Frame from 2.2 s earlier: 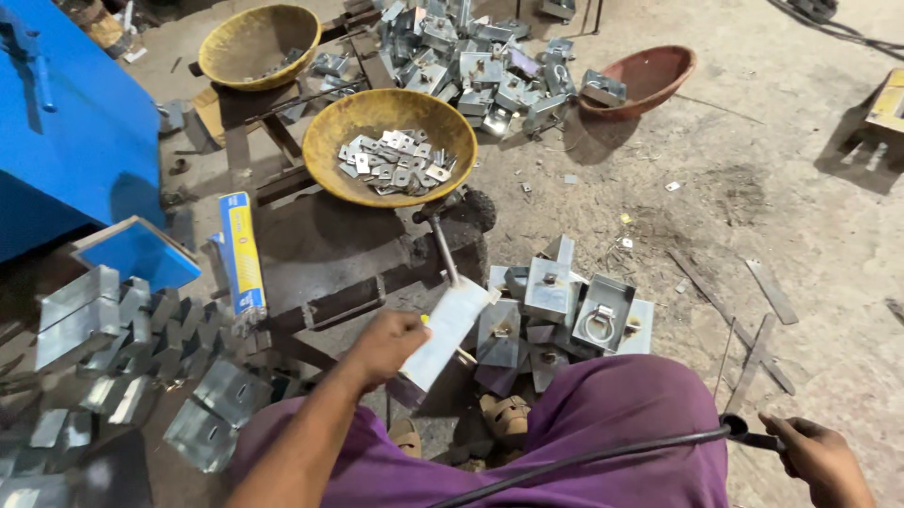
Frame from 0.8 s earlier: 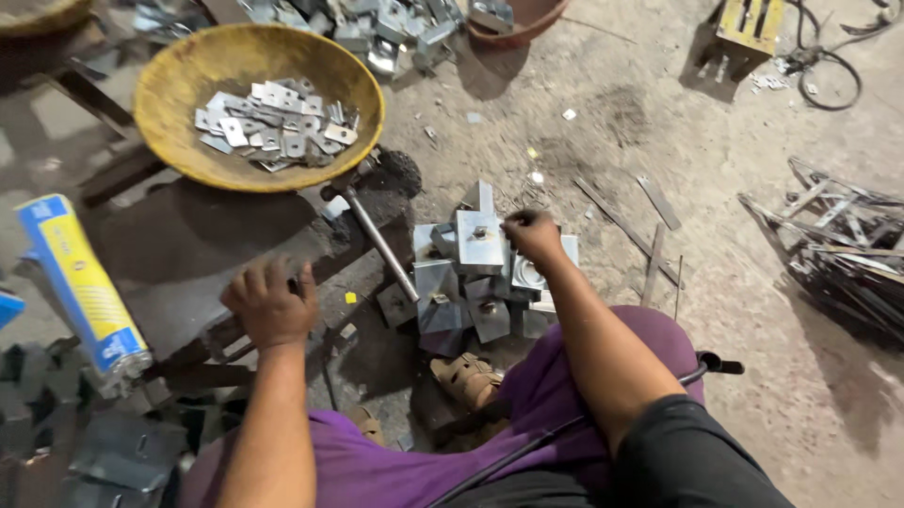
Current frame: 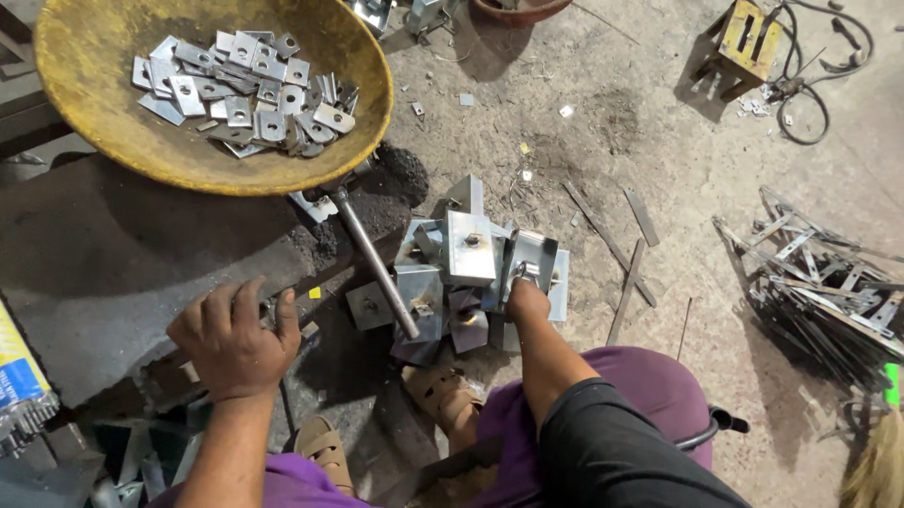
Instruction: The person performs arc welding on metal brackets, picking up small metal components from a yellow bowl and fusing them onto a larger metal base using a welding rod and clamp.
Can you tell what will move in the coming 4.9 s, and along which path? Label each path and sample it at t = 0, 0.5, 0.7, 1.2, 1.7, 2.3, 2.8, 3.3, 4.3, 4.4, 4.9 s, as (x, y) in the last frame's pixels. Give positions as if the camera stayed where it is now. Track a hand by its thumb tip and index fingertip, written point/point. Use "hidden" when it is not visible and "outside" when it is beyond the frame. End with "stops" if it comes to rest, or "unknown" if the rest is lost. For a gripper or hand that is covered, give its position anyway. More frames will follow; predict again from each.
galvanized metal box with scorched centre lug: (528, 268) (523, 256) (531, 261) (270, 333) (196, 315) (180, 354) (167, 366) (166, 366) (138, 378) (125, 381) (125, 381)
small metal tab with hole: hidden hidden hidden hidden hidden hidden hidden hidden hidden (226, 209) (241, 297)
left hand: (286, 291)/(261, 282) (290, 290)/(263, 286) (302, 292)/(276, 287) (90, 358)/(117, 358) (178, 367)/(155, 369) (107, 379)/(101, 385) (117, 372)/(103, 372) (112, 371)/(102, 372) (118, 374)/(122, 359) (126, 373)/(152, 340) (254, 365)/(283, 355)
right hand: (511, 310)/(515, 293) (528, 254)/(534, 248) (554, 237)/(554, 227) (322, 238)/(307, 235) (268, 268)/(276, 231) (334, 163)/(335, 149) (353, 158)/(324, 114) (329, 78)/(309, 64) (221, 122)/(207, 86) (235, 192)/(213, 160) (243, 353)/(239, 301)

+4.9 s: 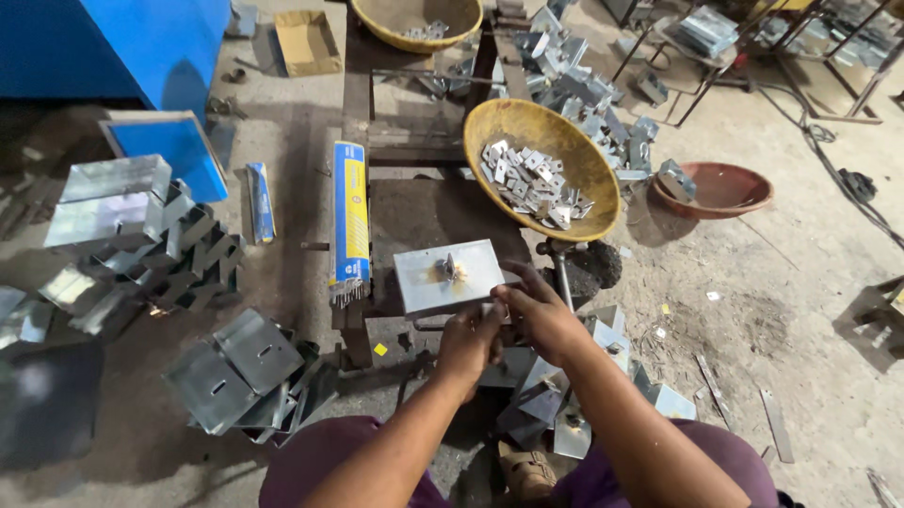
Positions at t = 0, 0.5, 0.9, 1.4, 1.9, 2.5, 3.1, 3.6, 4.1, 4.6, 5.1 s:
black welding electrode holder with rod and cable: hidden hidden (750, 465) (850, 330) (585, 350) (543, 355) (535, 352) (526, 347) (526, 341) stops
small metal tab with hole: (494, 270) (475, 328) (517, 373) (494, 353) (408, 303) (402, 299) (404, 301) hidden hidden hidden hidden
left hand: (495, 307)/(506, 315) (482, 333)/(474, 332) (511, 377)/(503, 365) (491, 356)/(481, 356) (406, 310)/(407, 320) (398, 303)/(393, 320) (401, 304)/(398, 323) (399, 301)/(392, 312) (404, 303)/(398, 309) (399, 299)/(397, 311) (390, 296)/(386, 304)
right hand: (503, 293)/(499, 269) (633, 351)/(644, 322) (732, 436)/(719, 453) (868, 378)/(858, 344) (561, 357)/(575, 326) (511, 382)/(544, 330) (502, 376)/(534, 329) (498, 371)/(515, 336) (502, 365)/(511, 333) (500, 364)/(511, 339) (499, 363)/(513, 331)

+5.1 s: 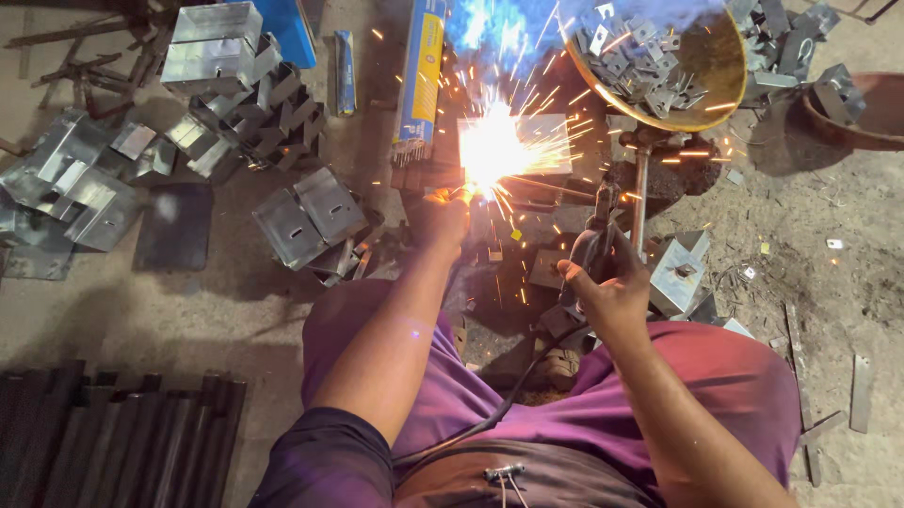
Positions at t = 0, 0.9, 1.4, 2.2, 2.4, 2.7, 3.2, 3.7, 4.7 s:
black welding electrode holder with rod and cable: (595, 237) (525, 283) (451, 272) (427, 269) (426, 270) (421, 268) (427, 269) (420, 267) (698, 212)
left hand: (461, 184)/(456, 193) (408, 155)/(411, 162) (357, 154)/(363, 164) (338, 150)/(341, 155) (338, 152)/(342, 157) (337, 150)/(342, 157) (333, 153)/(339, 159) (332, 154)/(336, 160) (464, 135)/(454, 145)
right hand: (564, 263)/(587, 234) (501, 305)/(524, 246) (453, 296)/(445, 256) (434, 287)/(431, 264) (434, 293)/(428, 258) (433, 296)/(418, 254) (443, 287)/(429, 257) (439, 308)/(425, 271) (737, 190)/(710, 193)

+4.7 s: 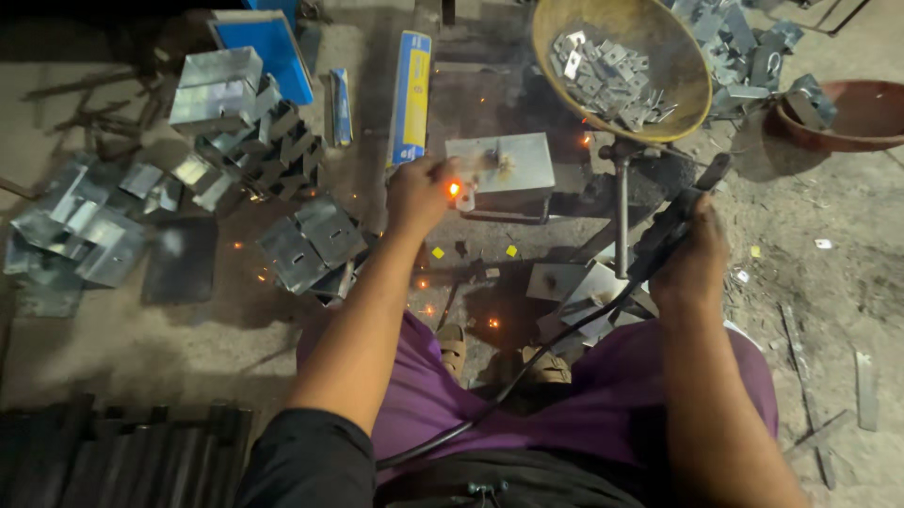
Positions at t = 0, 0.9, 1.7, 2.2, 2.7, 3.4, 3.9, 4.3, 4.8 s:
galvanized metal box with scorched centre lug: (500, 168) (488, 184) (494, 174) stops
black welding electrode holder with rod and cable: (675, 219) (689, 222) (641, 209) (629, 205) (624, 204) (644, 206) (588, 230) (555, 246) (549, 245)
small metal tab with hole: (465, 198) (522, 142) (534, 135) stops
small metal tab with hole: hidden hidden hidden hidden hidden (451, 217) (457, 195) stops
left hand: (455, 161)/(448, 172) (474, 162)/(479, 164) (462, 208)/(448, 180) (440, 205)/(419, 189) (440, 209)/(423, 199) (440, 209)/(441, 210) (451, 203)/(453, 209) (459, 204)/(460, 220) (461, 206)/(461, 223)
right hand: (709, 196)/(685, 200) (694, 208)/(686, 202) (624, 209)/(649, 188) (603, 207)/(626, 184) (595, 207)/(618, 184) (613, 211)/(650, 186) (559, 251)/(604, 204) (526, 271)/(569, 220) (521, 265)/(562, 219)

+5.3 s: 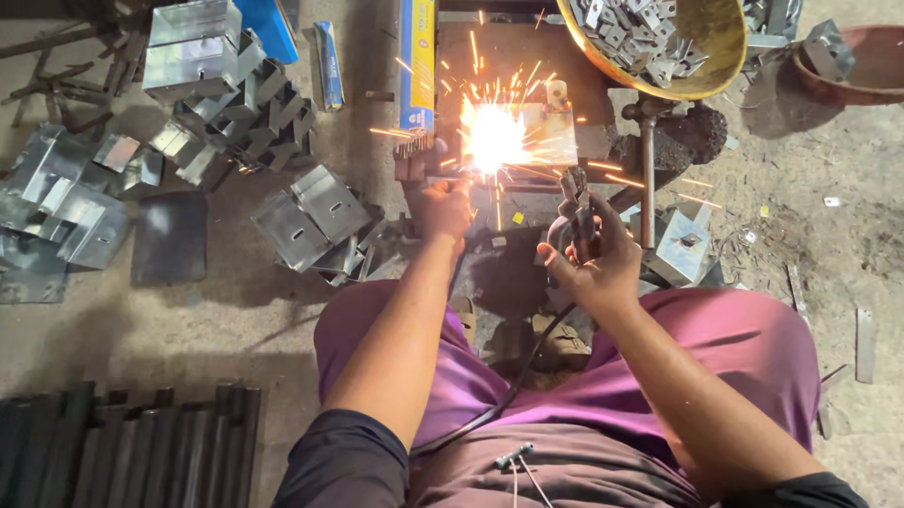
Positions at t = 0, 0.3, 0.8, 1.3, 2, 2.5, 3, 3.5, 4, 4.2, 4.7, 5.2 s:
black welding electrode holder with rod and cable: (575, 223) (576, 222) (576, 221) (578, 224) (550, 236) (447, 258) (443, 264) (421, 256) (418, 249) (413, 249) (425, 258) (413, 255)
left hand: (470, 176)/(468, 190) (466, 181)/(463, 187) (464, 176)/(465, 185) (469, 176)/(469, 185) (516, 236)/(507, 226) (530, 241)/(527, 231) (500, 211)/(507, 200) (480, 211)/(483, 198) (509, 213)/(510, 201) (487, 228)/(478, 219) (496, 217)/(487, 205) (513, 225)/(509, 211)
right hand: (544, 248)/(586, 195) (545, 246)/(586, 195) (547, 247)/(583, 197) (546, 247)/(586, 197) (544, 265)/(561, 219) (450, 279)/(444, 231) (439, 274)/(435, 248) (423, 274)/(412, 250) (420, 272)/(417, 238) (421, 273)/(414, 232) (425, 271)/(416, 240) (414, 267)/(409, 233)

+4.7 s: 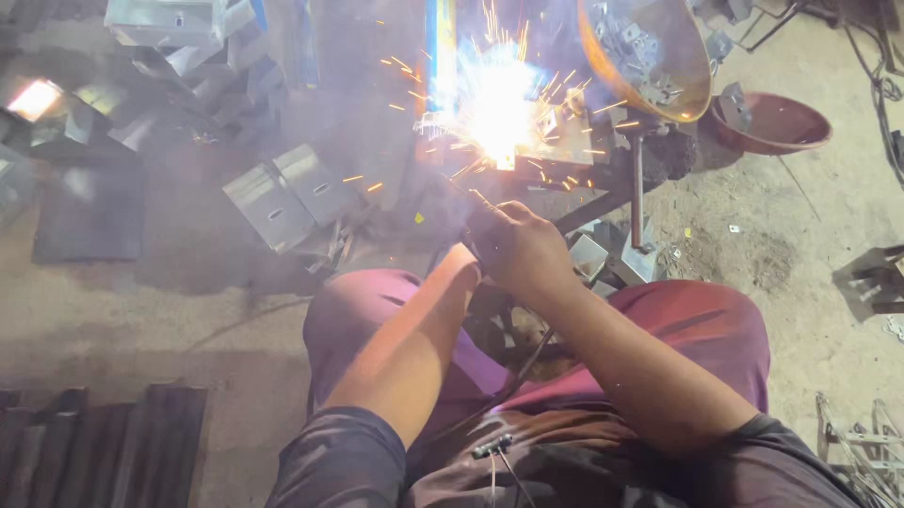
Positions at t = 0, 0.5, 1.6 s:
black welding electrode holder with rod and cable: (473, 220) (467, 214) (698, 197)
left hand: (495, 203)/(486, 192) (504, 214)/(499, 201) (534, 241)/(532, 231)
right hand: (472, 233)/(466, 202) (467, 227)/(465, 193) (749, 181)/(708, 173)

